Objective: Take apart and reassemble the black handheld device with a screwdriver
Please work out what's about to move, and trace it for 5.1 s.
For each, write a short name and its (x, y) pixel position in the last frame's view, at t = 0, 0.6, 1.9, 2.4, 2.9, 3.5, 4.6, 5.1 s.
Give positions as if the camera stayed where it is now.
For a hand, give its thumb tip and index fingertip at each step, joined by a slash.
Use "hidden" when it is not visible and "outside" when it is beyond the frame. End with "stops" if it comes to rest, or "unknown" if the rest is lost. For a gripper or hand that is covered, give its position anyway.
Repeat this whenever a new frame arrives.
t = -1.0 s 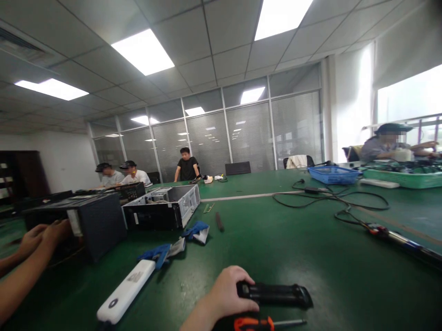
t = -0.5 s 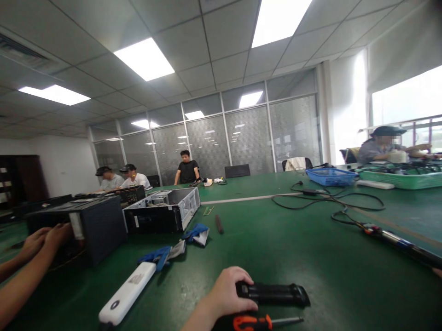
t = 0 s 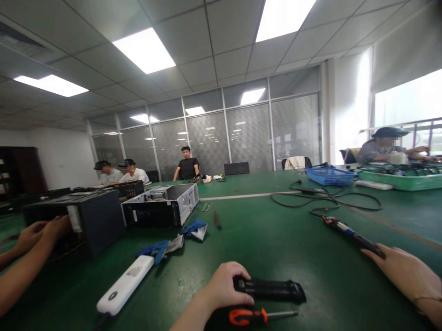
black plastic casing half: (270, 290) (269, 288) (270, 292) (269, 289) (261, 261) (262, 259) (263, 259) (264, 263)
black corded handheld device: (358, 239) (311, 236) (269, 264) (270, 264) (270, 267) stops
left hand: (255, 311)/(251, 285) (255, 308)/(252, 283) (256, 311)/(254, 288) (254, 306)/(254, 282) (247, 276)/(246, 256) (242, 268)/(243, 250) (235, 258)/(240, 251) (235, 263)/(241, 254)
right hand: (365, 250)/(371, 252) (320, 245)/(322, 239) (286, 276)/(275, 258) (286, 271)/(277, 253) (285, 270)/(276, 246) (284, 268)/(278, 253) (282, 269)/(276, 253) (281, 273)/(277, 258)

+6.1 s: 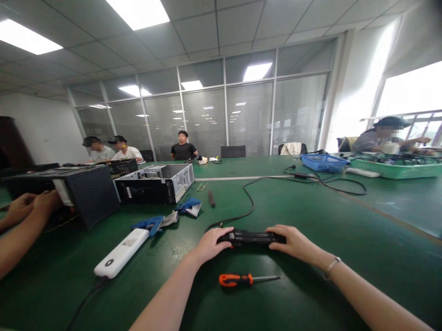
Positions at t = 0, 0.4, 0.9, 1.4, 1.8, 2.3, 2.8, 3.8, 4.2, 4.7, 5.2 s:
orange-handled screwdriver: (246, 279) (246, 279) (251, 212) (244, 231) (237, 237) (238, 236) (237, 233) stops
right hand: (270, 245)/(264, 234) (264, 248)/(261, 231) (244, 220)/(245, 201) (241, 237)/(242, 216) (238, 241)/(231, 225) (240, 239)/(231, 224) (241, 240)/(233, 222) stops

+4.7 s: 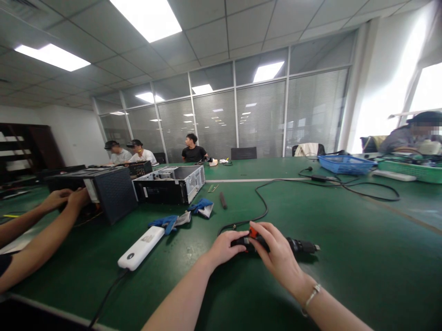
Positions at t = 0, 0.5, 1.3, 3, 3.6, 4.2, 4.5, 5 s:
orange-handled screwdriver: (253, 234) (253, 232) (263, 227) hidden (270, 221) (252, 213) (253, 210) (255, 209)
left hand: (246, 251)/(251, 234) (246, 251)/(251, 236) (246, 252)/(250, 233) (250, 262)/(251, 236) (252, 250)/(254, 238) (252, 239)/(255, 238) (252, 239)/(256, 238) (249, 234)/(256, 236)
right hand: (255, 240)/(249, 223) (257, 240)/(250, 222) (265, 233)/(267, 215) unknown

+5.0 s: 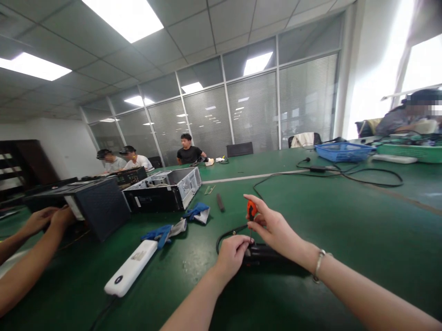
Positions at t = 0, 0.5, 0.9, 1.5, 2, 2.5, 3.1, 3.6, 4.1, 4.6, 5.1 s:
black corded handheld device: (276, 257) (279, 256) (279, 257) (278, 258) (275, 257) (287, 258) stops
orange-handled screwdriver: (251, 216) (248, 222) (247, 223) (247, 224) (248, 225) (240, 234) (232, 236) stops
left hand: (248, 243)/(255, 244) (248, 243)/(255, 246) (247, 242)/(255, 247) (245, 242)/(254, 241) (245, 266)/(245, 249) (254, 268)/(249, 256) (251, 263)/(248, 256) stops
right hand: (253, 223)/(246, 196) (250, 228)/(238, 205) (249, 227)/(236, 208) (250, 226)/(238, 207) (248, 228)/(239, 208) (245, 239)/(235, 222) (238, 241)/(224, 226) stops

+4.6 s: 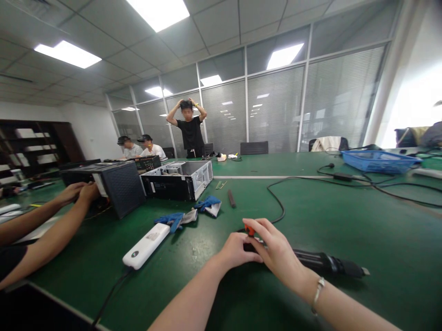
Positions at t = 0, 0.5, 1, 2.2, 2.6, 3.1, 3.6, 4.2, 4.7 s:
orange-handled screwdriver: (249, 231) (251, 230) (250, 230) (249, 230) (251, 230) (250, 229) (272, 212) (268, 218) (269, 217)
left hand: (261, 258)/(259, 253) (261, 260)/(259, 253) (262, 260)/(259, 253) (263, 260)/(260, 253) (263, 260)/(259, 253) (263, 260)/(258, 254) (265, 264)/(265, 246) (265, 265)/(265, 245) (235, 197)/(211, 176)
right hand: (254, 237)/(243, 220) (255, 236)/(243, 220) (255, 237)/(244, 220) (255, 236)/(243, 219) (255, 235)/(243, 220) (257, 236)/(243, 220) (273, 213)/(269, 192) (270, 219)/(261, 200) (270, 218)/(260, 199)

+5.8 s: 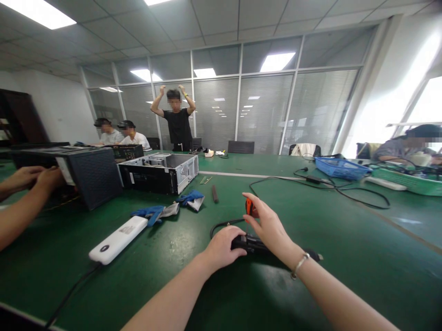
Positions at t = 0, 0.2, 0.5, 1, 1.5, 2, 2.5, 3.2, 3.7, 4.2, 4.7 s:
orange-handled screwdriver: (249, 213) (249, 212) (247, 216) (252, 217) (250, 217) (251, 216) (256, 221) stops
right hand: (248, 215)/(243, 194) (250, 213)/(244, 193) (248, 218)/(240, 199) (248, 217)/(244, 201) (252, 218)/(241, 197) (251, 219)/(241, 196) (256, 224)/(253, 200) (258, 229)/(254, 206) (259, 230)/(256, 208) stops

